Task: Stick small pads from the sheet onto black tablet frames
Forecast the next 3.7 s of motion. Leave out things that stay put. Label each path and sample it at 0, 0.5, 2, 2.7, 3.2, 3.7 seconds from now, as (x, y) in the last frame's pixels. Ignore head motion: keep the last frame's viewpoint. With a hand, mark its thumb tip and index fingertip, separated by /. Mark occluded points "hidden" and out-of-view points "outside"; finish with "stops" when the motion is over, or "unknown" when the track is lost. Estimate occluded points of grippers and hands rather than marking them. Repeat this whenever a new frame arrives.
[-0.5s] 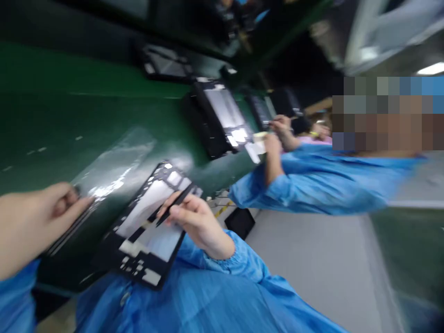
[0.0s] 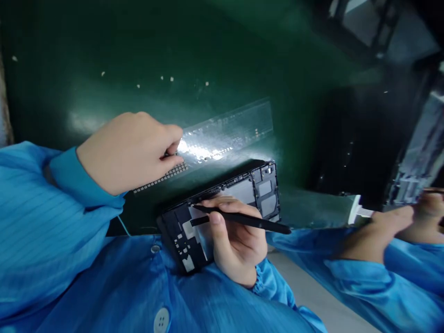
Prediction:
black tweezers: (241, 218) (251, 220) (251, 219) (215, 138) (314, 192) (311, 196)
clear sheet of small pads: (205, 146) (202, 151) (197, 155) (184, 163) (198, 159) (200, 156)
left hand: (174, 159)/(160, 157) (173, 155)/(161, 156) (188, 157)/(166, 156) (169, 152)/(165, 152) (181, 159)/(161, 152) (172, 160)/(158, 150)
right hand: (213, 214)/(219, 211) (212, 218)/(219, 206) (216, 211)/(223, 206) (186, 165)/(187, 156) (280, 183)/(287, 183) (248, 188)/(258, 177)

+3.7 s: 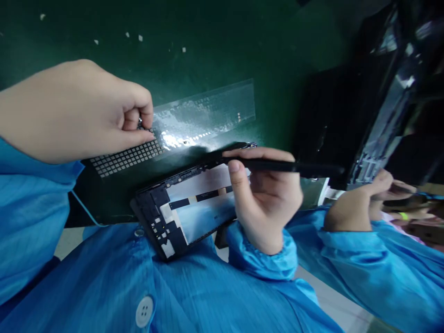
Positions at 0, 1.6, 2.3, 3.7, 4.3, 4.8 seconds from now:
black tablet frame: (198, 201) (198, 201) (198, 201) (211, 203) outside outside
black tweezers: (284, 166) (282, 156) (207, 109) hidden hidden hidden
clear sheet of small pads: (175, 130) (178, 129) (167, 130) (190, 127) (197, 106) (154, 124)
left hand: (145, 135)/(133, 128) (150, 137)/(132, 119) (139, 139)/(134, 125) (210, 220)/(213, 181) (172, 126)/(161, 116) unknown
right hand: (226, 165)/(235, 151) (224, 157)/(230, 146) (181, 141)/(185, 133) (239, 243)/(238, 219) unknown

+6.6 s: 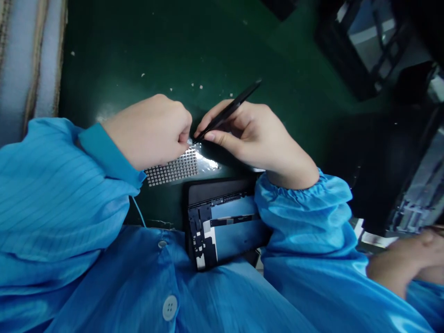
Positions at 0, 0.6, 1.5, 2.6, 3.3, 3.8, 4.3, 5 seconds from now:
black tweezers: (228, 110) (269, 222) (235, 113) (282, 175) (260, 118) (320, 211) (327, 172) (264, 122)
clear sheet of small pads: (201, 159) (229, 154) (205, 163) (224, 157) (211, 159) (217, 155) (221, 151) (210, 161)
left hand: (180, 144)/(176, 150) (187, 152)/(178, 152) (184, 150)/(179, 151) (197, 147)/(179, 151) (189, 147)/(177, 150) unknown
right hand: (201, 135)/(201, 132) (232, 213)/(242, 206) (200, 140)/(201, 133) (230, 184)/(231, 174) (230, 139)/(228, 135) (281, 196)/(290, 192) (257, 177)/(257, 168) (226, 150)/(226, 143)

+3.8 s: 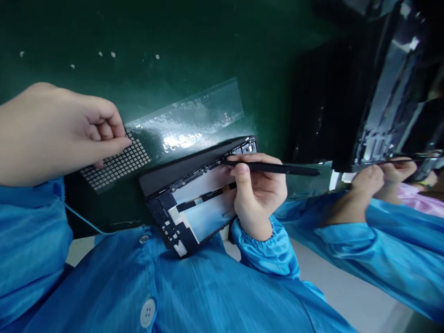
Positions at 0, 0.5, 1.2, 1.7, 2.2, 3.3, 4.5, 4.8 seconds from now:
black tablet frame: (201, 196) (201, 196) (201, 196) (201, 196) (201, 196) (220, 199) hidden hidden
black tweezers: (272, 168) (246, 125) (164, 82) (279, 162) (200, 115) (313, 210) (346, 185) hidden
clear sheet of small pads: (163, 138) (166, 132) (159, 147) (158, 142) (156, 137) (146, 133) stops
right hand: (236, 164)/(243, 157) (185, 152)/(184, 141) (138, 130)/(146, 122) (243, 158)/(247, 153) (163, 153)/(161, 146) (286, 206)/(287, 203) (324, 165)/(301, 138) unknown

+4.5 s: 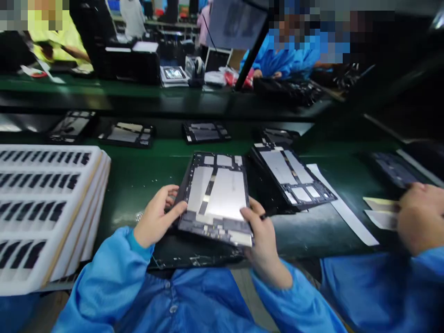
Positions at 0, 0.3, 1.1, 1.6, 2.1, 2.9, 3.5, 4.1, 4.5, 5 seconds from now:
black tablet frame: (216, 197) (161, 130) (106, 125) (106, 125) (106, 125) (106, 125) (106, 125) (106, 125) (106, 125) hidden
black tablet frame: (127, 134) (127, 134) (107, 136) (96, 134) (95, 104) (202, 145) (280, 174) stops
black tablet frame: (206, 132) (206, 132) (206, 132) (206, 132) (206, 132) (206, 132) (172, 134) (219, 231) (191, 249) (191, 249)
black tweezers: (264, 216) hidden hidden hidden hidden hidden hidden (259, 216) (227, 208) (174, 194)
clear sheet of small pads: (172, 206) (172, 206) (166, 212) (166, 207) (170, 204) (170, 204) (176, 202) (158, 210) (177, 206) (168, 212)
left hand: (182, 200)/(176, 188) (144, 167)/(139, 164) (167, 188)/(164, 183) (170, 193)/(167, 188) (169, 188)/(165, 182) (169, 187)/(164, 179) (183, 219)/(182, 210) (140, 228)/(135, 225) (161, 214)/(156, 207) (161, 209)/(160, 212)
right hand: (238, 205)/(238, 197) (175, 130)/(179, 129) (120, 146)/(124, 139) (113, 153)/(112, 146) (128, 128)/(128, 117) unknown

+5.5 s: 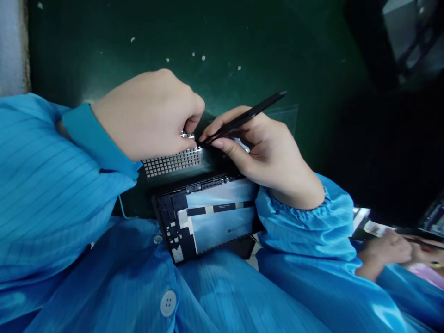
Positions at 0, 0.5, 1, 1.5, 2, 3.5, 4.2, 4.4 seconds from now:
black tweezers: (243, 117) (248, 210) (291, 178) (246, 123) (256, 211) (314, 195) (248, 129) (247, 131)
clear sheet of small pads: (205, 153) (218, 141) (220, 140) (206, 150) (221, 141) (229, 139) (212, 145) (211, 145)
left hand: (186, 132)/(176, 128) (187, 134)/(180, 136) (188, 132)/(182, 138) (188, 131)/(182, 137) (188, 132)/(182, 135) (202, 135)/(183, 129) (211, 136)/(187, 137) (202, 135)/(186, 138)
right hand: (205, 142)/(202, 134) (213, 202)/(222, 197) (217, 178)/(221, 161) (207, 146)/(205, 138) (214, 201)/(226, 194) (270, 182)/(278, 176) (208, 153)/(210, 145) (206, 155)/(207, 146)

